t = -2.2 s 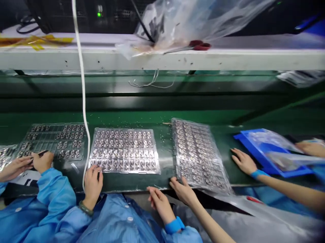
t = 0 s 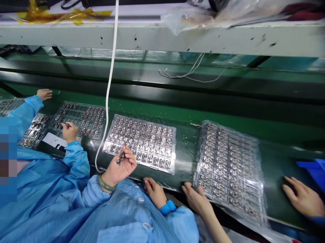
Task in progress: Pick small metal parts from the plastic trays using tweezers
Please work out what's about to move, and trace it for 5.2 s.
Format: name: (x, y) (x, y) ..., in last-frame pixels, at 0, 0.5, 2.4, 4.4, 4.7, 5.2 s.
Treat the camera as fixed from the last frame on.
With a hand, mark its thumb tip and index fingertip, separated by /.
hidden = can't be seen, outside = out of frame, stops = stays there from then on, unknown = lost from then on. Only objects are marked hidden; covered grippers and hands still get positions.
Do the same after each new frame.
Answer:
clear plastic bag: (244, 8) (244, 8) (244, 8) outside hidden hidden
small metal part: (121, 158) (125, 161) (141, 167) hidden hidden hidden
left hand: (125, 148)/(126, 147) (129, 150)/(130, 151) (141, 172)/(142, 164) (68, 128)/(79, 132) (131, 141)/(139, 139) (155, 126)/(168, 109)
right hand: (146, 180)/(143, 181) (148, 174)/(142, 174) (143, 172)/(144, 166) unknown

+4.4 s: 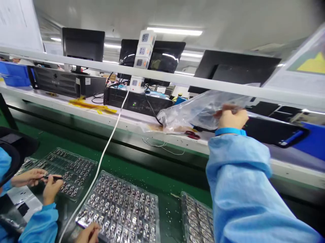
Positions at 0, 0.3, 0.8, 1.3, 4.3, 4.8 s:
clear plastic bag: (201, 111) (201, 112) (186, 157) (108, 207) (136, 234) (140, 241)
left hand: (51, 172)/(58, 180) (112, 196)/(119, 196) (132, 180)/(141, 170) (111, 225)/(114, 208) (113, 205)/(112, 207) (112, 203)/(111, 204)
right hand: (226, 106)/(226, 105) (233, 105)/(234, 105) (170, 172)/(170, 167) (115, 217)/(105, 211) unknown

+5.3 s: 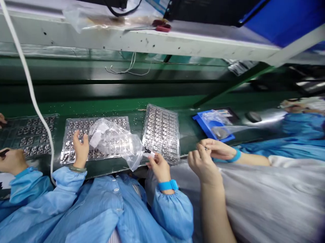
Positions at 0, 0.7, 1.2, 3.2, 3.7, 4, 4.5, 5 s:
clear plastic bag: (115, 140) (115, 140) (115, 140) (118, 137) (121, 135) (120, 138) (121, 142) (128, 146)
white sheet with black stickers: (149, 153) (136, 150) (19, 206) hidden hidden hidden hidden hidden
left hand: (87, 135)/(79, 130) (130, 152)/(127, 148) (6, 224)/(3, 213) (98, 147)/(92, 141) (100, 130)/(92, 127) (100, 132)/(97, 133) (99, 131)/(98, 129) (104, 133)/(102, 132)
right hand: (149, 156)/(150, 155) (139, 158)/(139, 150) (54, 198)/(61, 182) (181, 143)/(171, 143) (204, 152)/(195, 146) (204, 152)/(197, 147) (201, 150)/(194, 147) (192, 160)/(182, 156)

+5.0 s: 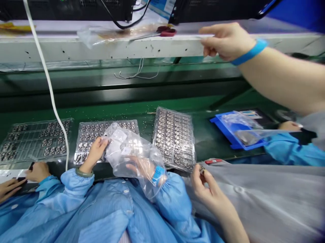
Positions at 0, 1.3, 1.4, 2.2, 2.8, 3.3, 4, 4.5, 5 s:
clear plastic bag: (132, 157) (143, 167) (143, 167) (145, 173) (143, 169) (145, 173) (147, 171) (147, 171) (148, 168)
left hand: (108, 141)/(107, 139) (121, 147)/(119, 142) (121, 148)/(119, 142) (126, 152)/(124, 147) (127, 152)/(126, 147) (127, 154)/(125, 150) (130, 155)/(129, 152) (130, 154)/(130, 150) unknown
right hand: (205, 179)/(194, 173) (210, 170)/(206, 165) (205, 173)/(200, 167) (214, 167)/(209, 159) (223, 168)/(218, 161) (212, 170)/(207, 163) (208, 172)/(202, 165) (210, 174)/(204, 166) (212, 171)/(207, 163)

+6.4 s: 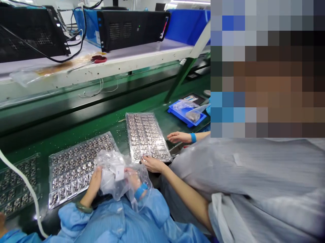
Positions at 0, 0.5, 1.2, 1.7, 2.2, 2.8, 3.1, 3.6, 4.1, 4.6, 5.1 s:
clear plastic bag: (120, 175) (114, 171) (97, 161) stops
white sheet with black stickers: hidden hidden (132, 156) (113, 170) (114, 177) (114, 181) stops
right hand: (146, 166)/(144, 164) (129, 167)/(131, 172) (134, 162)/(134, 163) (128, 176)/(120, 171) (122, 174)/(116, 171) (121, 179)/(120, 177) (121, 181)/(120, 180) (121, 187)/(120, 185) (122, 185)/(125, 184) (122, 179)/(126, 178) (122, 177)/(125, 177)

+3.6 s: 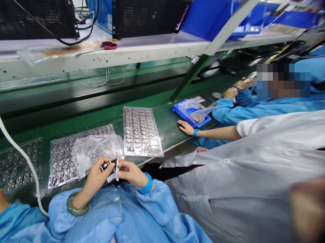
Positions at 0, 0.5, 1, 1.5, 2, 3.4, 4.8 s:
white sheet with black stickers: (111, 170) (112, 169) (113, 169) (112, 168) (111, 166) (114, 160) (123, 161)
left hand: (114, 164)/(112, 163) (114, 164)/(112, 163) (113, 164)/(110, 163) (112, 162)/(111, 161) (113, 163)/(112, 159) (117, 161)/(115, 160) (127, 163)/(124, 161)
right hand: (118, 174)/(117, 172) (119, 172)/(122, 172) (120, 167)/(124, 167) (120, 165)/(123, 166) (119, 163)/(122, 165) (121, 159)/(124, 162) (135, 161)/(129, 160)

